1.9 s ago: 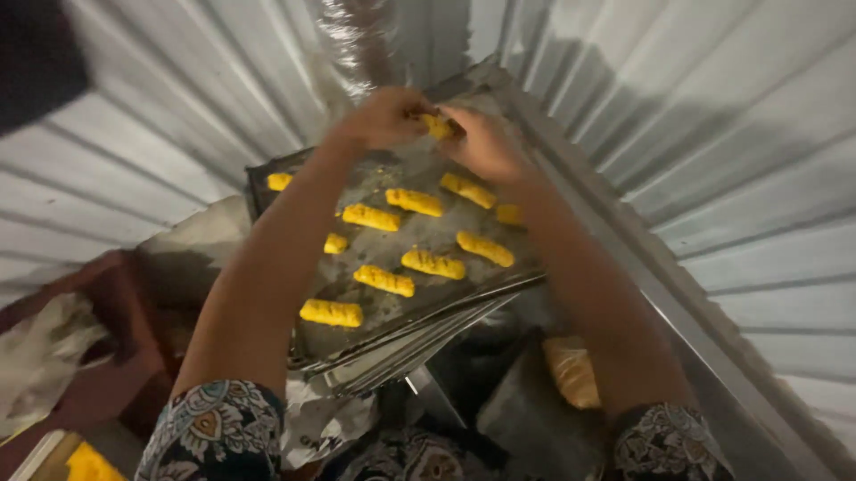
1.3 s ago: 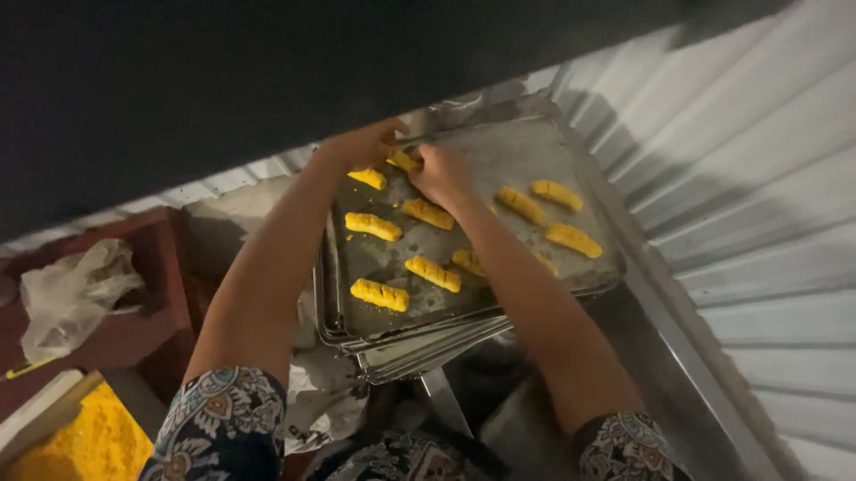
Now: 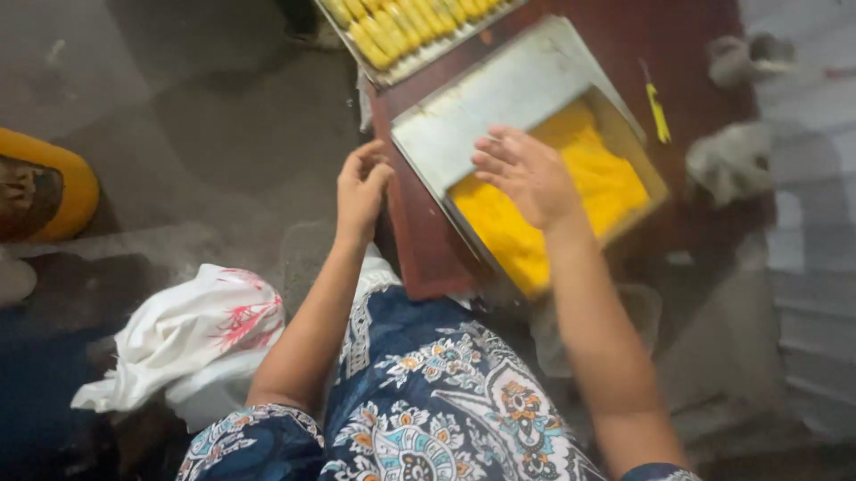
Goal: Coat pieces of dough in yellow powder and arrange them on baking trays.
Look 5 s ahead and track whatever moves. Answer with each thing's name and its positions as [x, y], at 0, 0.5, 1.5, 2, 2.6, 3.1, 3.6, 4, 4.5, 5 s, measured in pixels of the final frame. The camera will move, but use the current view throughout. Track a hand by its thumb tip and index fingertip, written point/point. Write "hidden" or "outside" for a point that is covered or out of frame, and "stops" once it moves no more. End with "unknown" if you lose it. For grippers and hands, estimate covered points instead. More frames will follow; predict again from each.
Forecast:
bunch of yellow dough pieces: hidden [351, 66] [338, 81] [346, 81] [540, 156] [598, 140] [551, 188] [545, 198] [635, 193] [619, 200]
left hand: [392, 169]/[390, 146] [350, 81]/[349, 63] [337, 77]/[340, 82] [338, 95]/[344, 95] [488, 157]/[475, 130] [439, 156]/[425, 137] [443, 130]/[435, 113] [452, 127]/[449, 108] [543, 180]/[575, 203] [583, 192]/[605, 196]
right hand: [514, 142]/[493, 131] [400, 64]/[396, 69] [371, 74]/[364, 79] [375, 81]/[367, 75] [574, 179]/[553, 154] [576, 173]/[592, 151] [516, 205]/[543, 178] [515, 214]/[541, 187] [710, 226]/[654, 176] [676, 216]/[642, 182]

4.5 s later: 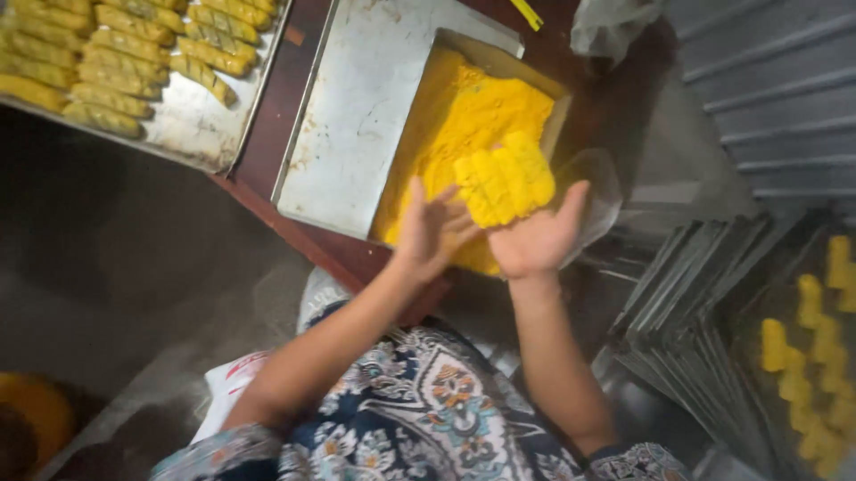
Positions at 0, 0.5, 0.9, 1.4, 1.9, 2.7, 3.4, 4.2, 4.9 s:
bunch of yellow dough pieces: [504, 183] [494, 192] [459, 192] [454, 196] [532, 223] [805, 375] [818, 360] [808, 363] [814, 394]
scored yellow dough piece: hidden hidden hidden [564, 211] outside outside stops
scored yellow dough piece: hidden hidden hidden hidden hidden hidden [804, 355] [793, 337] [782, 335]
left hand: [417, 184]/[461, 183] [460, 186]/[484, 171] [466, 202]/[452, 168] [459, 192]/[449, 160] [530, 220]/[523, 187] [793, 364]/[791, 345] [813, 361]/[811, 346] [802, 347]/[801, 338] [819, 386]/[825, 384]
right hand: [587, 182]/[518, 144] [552, 188]/[510, 156] [500, 178]/[492, 161] [509, 173]/[496, 154] [844, 334]/[835, 321] [843, 379]/[833, 359] [853, 386]/[854, 371] [824, 350]/[837, 345] [803, 391]/[802, 377]

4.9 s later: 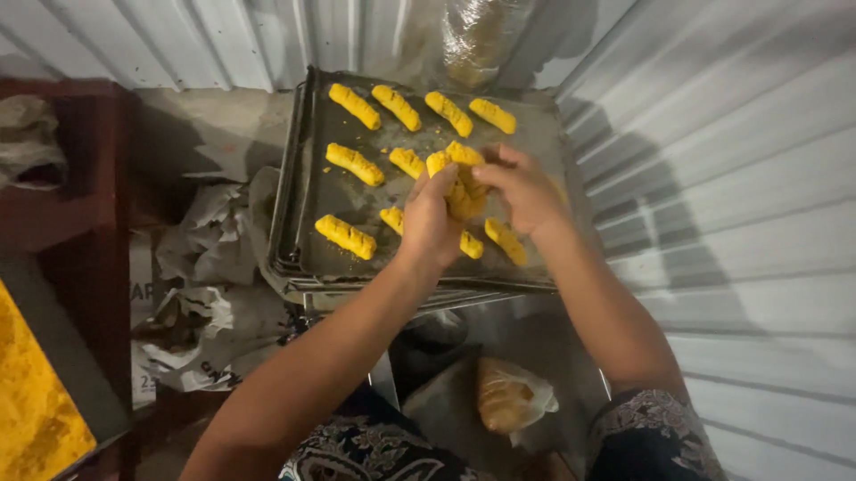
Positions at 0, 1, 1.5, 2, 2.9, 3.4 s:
dark baking tray: [431, 184] [431, 184] [431, 184] [431, 184] [431, 184] [382, 221]
bunch of yellow dough pieces: [455, 180] [212, 225] [29, 405] outside [233, 317] [219, 299]
left hand: [451, 169]/[460, 158] [191, 210]/[197, 182] outside outside [242, 305]/[242, 289] [240, 290]/[245, 279]
right hand: [478, 173]/[471, 161] [515, 141]/[528, 136] [435, 141]/[426, 110] [314, 187]/[319, 151] [425, 137]/[439, 109] [505, 134]/[520, 116]

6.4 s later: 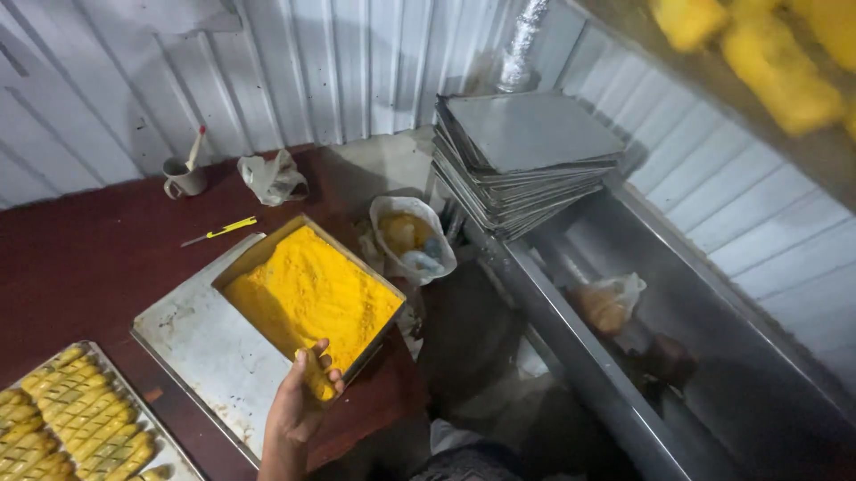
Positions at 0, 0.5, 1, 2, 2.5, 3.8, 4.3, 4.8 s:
dark baking tray: hidden outside hidden hidden [448, 37] hidden hidden hidden
bunch of yellow dough pieces: [316, 374] [359, 472] [399, 313] [516, 116] [489, 122] hidden hidden hidden
bunch of yellow dough pieces: hidden hidden [241, 445] [241, 445] [241, 445] [241, 445] [241, 445] [242, 472]
left hand: [298, 354]/[323, 345] [330, 465]/[351, 442] [354, 333]/[386, 302] [491, 120]/[494, 128] [470, 134]/[464, 136] [285, 459]/[284, 457] [266, 464]/[276, 458] [270, 466]/[275, 462]

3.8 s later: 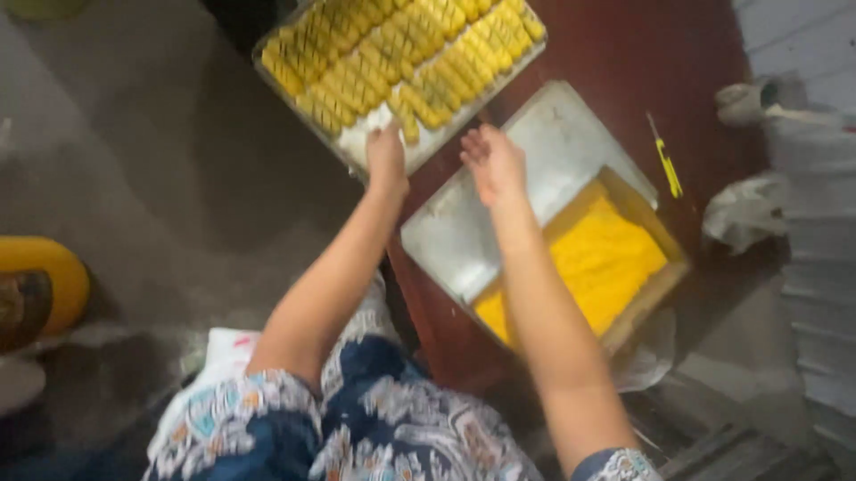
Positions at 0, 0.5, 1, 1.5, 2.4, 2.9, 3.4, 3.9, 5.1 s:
bunch of yellow dough pieces: [425, 102] [425, 102] [390, 84] [400, 80] [582, 160] [550, 205] [543, 216] [621, 227] [678, 267]
left hand: [392, 127]/[393, 125] [389, 105]/[392, 115] [384, 109]/[387, 114] [388, 102]/[391, 106] [462, 165]/[461, 161] [432, 155]/[431, 151] [433, 132]/[436, 130] [485, 167]/[487, 161] [653, 283]/[651, 254]
right hand: [483, 134]/[475, 131] [423, 93]/[424, 100] [415, 83]/[412, 93] [425, 78]/[416, 72] [608, 181]/[593, 161] [527, 239]/[548, 212] [503, 242]/[532, 212] [686, 258]/[630, 215] [669, 286]/[663, 271]

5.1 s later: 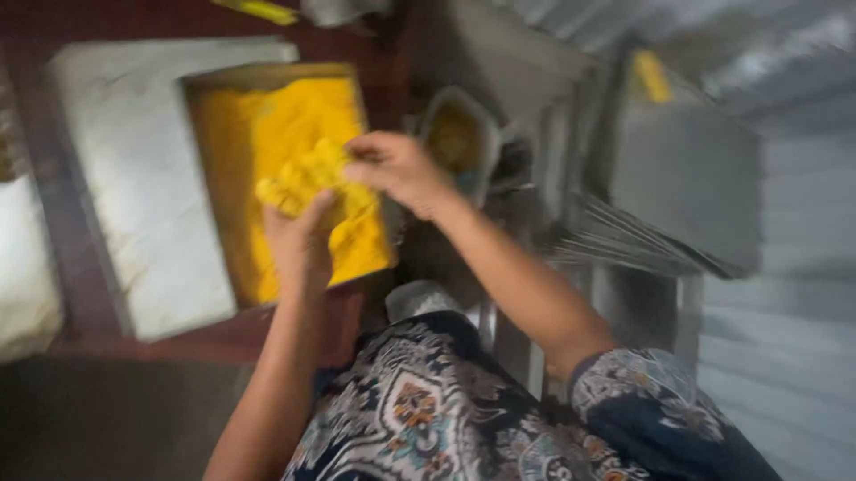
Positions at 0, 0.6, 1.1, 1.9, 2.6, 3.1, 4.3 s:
bunch of yellow dough pieces: [310, 180] [354, 183] [455, 181] [620, 165] [628, 149] [646, 150] [653, 158]
scored yellow dough piece: hidden [610, 132] [659, 132] [732, 132] stops
left hand: [331, 196]/[306, 171] [362, 192]/[340, 165] [470, 185]/[449, 158] [644, 169]/[635, 149] [652, 145]/[635, 137] [665, 146]/[656, 138] [667, 146]/[666, 151]
right hand: [356, 169]/[348, 153] [624, 131]/[606, 121] [669, 123]/[660, 124] [660, 175]/[646, 158] [697, 142]/[689, 145] [693, 154]/[728, 121] [721, 157]/[723, 154]

